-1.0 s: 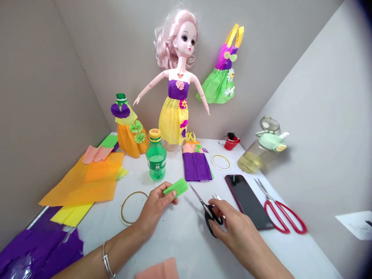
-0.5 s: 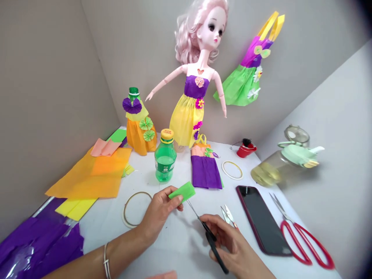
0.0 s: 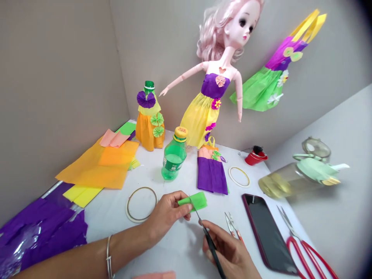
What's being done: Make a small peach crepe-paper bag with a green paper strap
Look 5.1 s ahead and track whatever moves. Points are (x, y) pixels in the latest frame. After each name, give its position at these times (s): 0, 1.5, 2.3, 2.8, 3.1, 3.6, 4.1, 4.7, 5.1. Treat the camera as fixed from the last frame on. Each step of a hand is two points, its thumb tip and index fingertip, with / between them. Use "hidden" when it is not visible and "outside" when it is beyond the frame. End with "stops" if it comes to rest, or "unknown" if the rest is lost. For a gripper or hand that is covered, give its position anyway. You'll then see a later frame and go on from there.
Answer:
black-handled scissors: (209, 241) (226, 235) outside outside outside outside (202, 253) outside outside
green crepe-paper strip: hidden (193, 207) (193, 207) (190, 218) (191, 225) (186, 229) (182, 213) (184, 218) (183, 219)
folded green crepe-paper piece: (192, 202) (182, 198) (175, 208) (140, 191) (134, 172) stops
left hand: (195, 206)/(190, 209) (191, 200)/(186, 205) (186, 201)/(188, 198) (155, 202)/(158, 198) (159, 225)/(166, 226) (180, 239)/(184, 231) (181, 215)/(176, 216) (185, 228)/(182, 228) (182, 226)/(180, 229)
right hand: (204, 245)/(198, 225) (233, 236)/(206, 225) (222, 253)/(215, 251) (190, 220)/(187, 204) (190, 226)/(190, 210) (189, 225)/(186, 212) (204, 260)/(196, 251) (183, 226)/(184, 232) (184, 227)/(182, 232)

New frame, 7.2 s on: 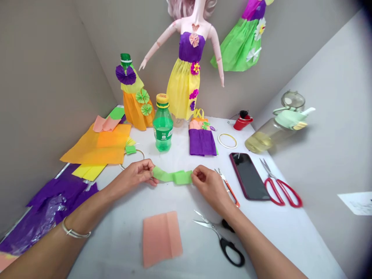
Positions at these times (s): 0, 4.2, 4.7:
green crepe-paper strip: (173, 177) (171, 189) (167, 186)
left hand: (156, 172)/(152, 175) (129, 171)/(123, 178) (127, 176)/(124, 179)

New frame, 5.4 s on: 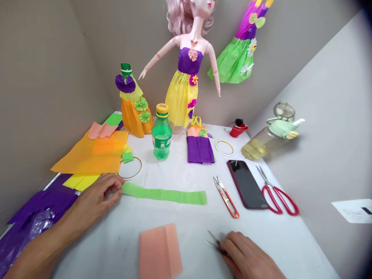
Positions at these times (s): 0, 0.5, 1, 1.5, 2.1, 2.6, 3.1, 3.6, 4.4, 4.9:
black-handled scissors: (220, 246) (235, 255) stops
green crepe-paper strip: (164, 195) (167, 195) (171, 195) (171, 195) (168, 195) (169, 195) (169, 195) (170, 196) (180, 199) (175, 198)
left hand: (120, 192)/(119, 193) (145, 205)/(157, 203) (163, 199)/(167, 198) (165, 200)/(168, 198) (177, 201)/(181, 206) (185, 202)/(185, 205) (184, 198)/(184, 204) (186, 197)/(187, 203) (178, 198)/(178, 204) (176, 198)/(170, 201)
right hand: (226, 248)/(222, 253) (211, 205)/(197, 203) (212, 201)/(204, 204) (208, 205)/(204, 203) (209, 204)/(205, 207) (208, 202)/(205, 208) (211, 205)/(205, 208) (207, 206)/(204, 205) (205, 202)/(203, 206) (206, 200)/(206, 205)

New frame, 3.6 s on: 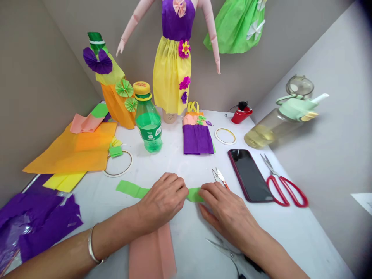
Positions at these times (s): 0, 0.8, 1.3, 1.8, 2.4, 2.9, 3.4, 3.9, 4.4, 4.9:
green crepe-paper strip: (163, 193) (174, 195) (169, 194) (167, 193) (165, 195) (163, 195) (162, 195) (161, 194) (165, 194) (166, 194)
left hand: (180, 193)/(182, 200) (171, 195)/(171, 201) (169, 195)/(163, 198) (169, 202)/(161, 197) (148, 193)/(146, 196) (144, 192)/(140, 196) (139, 192)/(137, 197) (141, 194)/(139, 194) (158, 196)/(157, 199) (161, 195)/(157, 199)
right hand: (204, 202)/(201, 202) (201, 198)/(199, 202) (203, 194)/(203, 200) (203, 194)/(205, 201) (202, 194)/(204, 200) (202, 194)/(205, 201) (202, 195)/(206, 202) stops

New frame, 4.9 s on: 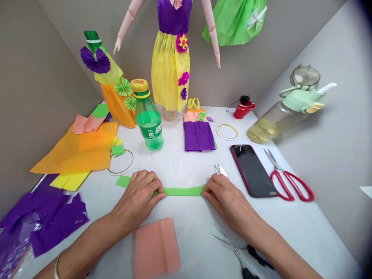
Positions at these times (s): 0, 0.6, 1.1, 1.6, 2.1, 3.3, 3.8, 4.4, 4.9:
green crepe-paper strip: (169, 191) (176, 191) (177, 192) (177, 192) (175, 192) (174, 192) (178, 192) stops
left hand: (163, 192)/(160, 196) (164, 196)/(186, 198) (165, 201)/(184, 199) (168, 198)/(175, 195) (170, 193)/(171, 196) (171, 190)/(166, 196) (169, 190)/(185, 195) (168, 190)/(184, 195) (165, 191)/(183, 195)
right hand: (207, 191)/(209, 199) (209, 192)/(209, 196) (207, 202)/(191, 201) (210, 197)/(195, 199) (204, 199)/(201, 197) (204, 192)/(210, 198) (211, 190)/(213, 194) (212, 192)/(210, 199) (213, 190)/(214, 199)

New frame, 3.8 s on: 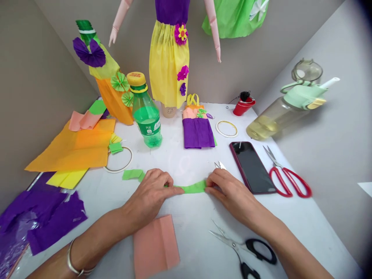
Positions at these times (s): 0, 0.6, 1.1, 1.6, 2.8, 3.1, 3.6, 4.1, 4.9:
green crepe-paper strip: (177, 189) (178, 189) (177, 189) (171, 188) (156, 183) (164, 188) (156, 189) (150, 189) (141, 188)
left hand: (168, 187)/(184, 192) (167, 187)/(183, 192) (164, 189)/(182, 192) (184, 191)/(178, 200) (188, 187)/(195, 193) (145, 185)/(150, 180) (123, 180)/(128, 184) (115, 188)/(121, 187) (113, 191)/(113, 193)
right hand: (211, 187)/(212, 191) (212, 189)/(210, 196) (212, 187)/(213, 196) (213, 190)/(217, 193) (210, 202)/(200, 206) (207, 199)/(202, 209) (197, 195)/(196, 202) (210, 184)/(212, 191) (171, 188)/(175, 195)

